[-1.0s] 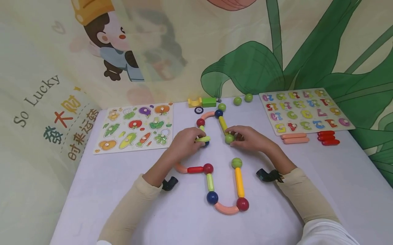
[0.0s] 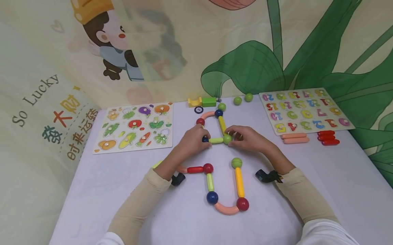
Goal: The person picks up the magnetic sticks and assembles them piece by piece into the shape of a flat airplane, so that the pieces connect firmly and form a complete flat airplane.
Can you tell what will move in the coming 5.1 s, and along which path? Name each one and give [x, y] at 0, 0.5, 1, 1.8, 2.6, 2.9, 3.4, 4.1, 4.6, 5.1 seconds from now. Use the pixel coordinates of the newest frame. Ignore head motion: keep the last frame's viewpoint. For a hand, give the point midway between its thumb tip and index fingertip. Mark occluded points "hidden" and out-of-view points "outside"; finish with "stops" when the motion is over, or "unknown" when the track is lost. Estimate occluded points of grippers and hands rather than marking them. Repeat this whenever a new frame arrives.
short light green magnetic stick: [156, 165] [157, 165] [158, 165] [209, 160] [219, 163] [219, 164] [219, 164] [222, 165] [222, 165] hidden
long pink magnetic stick: [294, 136] [294, 136] [294, 136] [294, 136] [294, 136] [294, 136] [294, 136] [291, 137] [252, 140] [242, 139]
left hand: [210, 143] [187, 152] [158, 168] [210, 162] [220, 166] [218, 168] [221, 167] [220, 172] unknown
right hand: [226, 140] [234, 144] [235, 164] [230, 162] [229, 161] [231, 160] [232, 159] [287, 137] [251, 141] [247, 139]

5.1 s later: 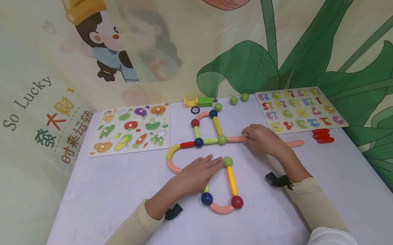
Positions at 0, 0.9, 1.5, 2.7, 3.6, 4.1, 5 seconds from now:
long pink magnetic stick: [292, 144] [277, 146] [245, 155] [241, 154] stops
green magnetic ball: [218, 108] [218, 108] [218, 108] [218, 108] [238, 122] [254, 145] [254, 142]
right hand: [244, 139] [273, 150] [241, 159] [247, 145] [234, 126] [246, 150] [246, 147]

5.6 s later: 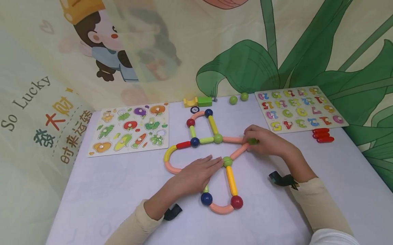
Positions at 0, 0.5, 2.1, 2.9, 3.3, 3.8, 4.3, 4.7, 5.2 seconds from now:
short red magnetic stick: [321, 130] [321, 130] hidden [259, 133] stops
short red magnetic stick: [321, 135] [321, 135] [321, 135] [321, 135] [321, 135] [305, 135] [291, 136] [280, 136] [264, 139]

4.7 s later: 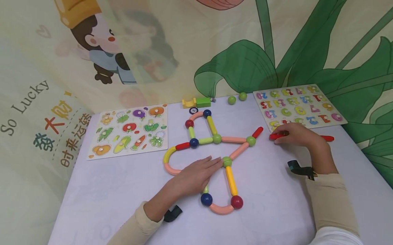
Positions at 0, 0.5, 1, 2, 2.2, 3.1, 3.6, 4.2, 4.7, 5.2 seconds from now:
green magnetic ball: [232, 100] [232, 100] [232, 100] [231, 102] [233, 108] [266, 127] [269, 121] [262, 125] stops
green magnetic ball: [243, 97] [243, 97] [243, 97] [243, 97] [243, 97] [243, 97] [243, 97] [243, 97] [243, 97] [232, 106]
short red magnetic stick: [278, 135] [263, 138] stops
right hand: [273, 139] [258, 143] [262, 136] [229, 105] [230, 111] [257, 130] [260, 124] [260, 127] [250, 101] [231, 110]

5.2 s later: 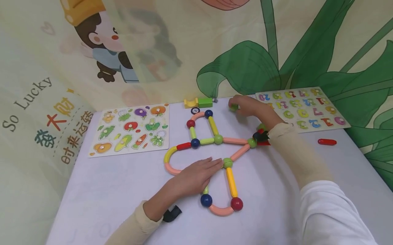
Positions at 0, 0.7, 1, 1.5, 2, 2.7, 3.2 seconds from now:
green magnetic ball: [234, 107] [278, 134] [285, 142] [277, 141] stops
short red magnetic stick: [327, 142] [327, 142] [327, 142] [327, 142] [326, 142] [276, 129] [273, 134]
right hand: [232, 111] [271, 135] [279, 144] [267, 145] [323, 142] [276, 128] [271, 136]

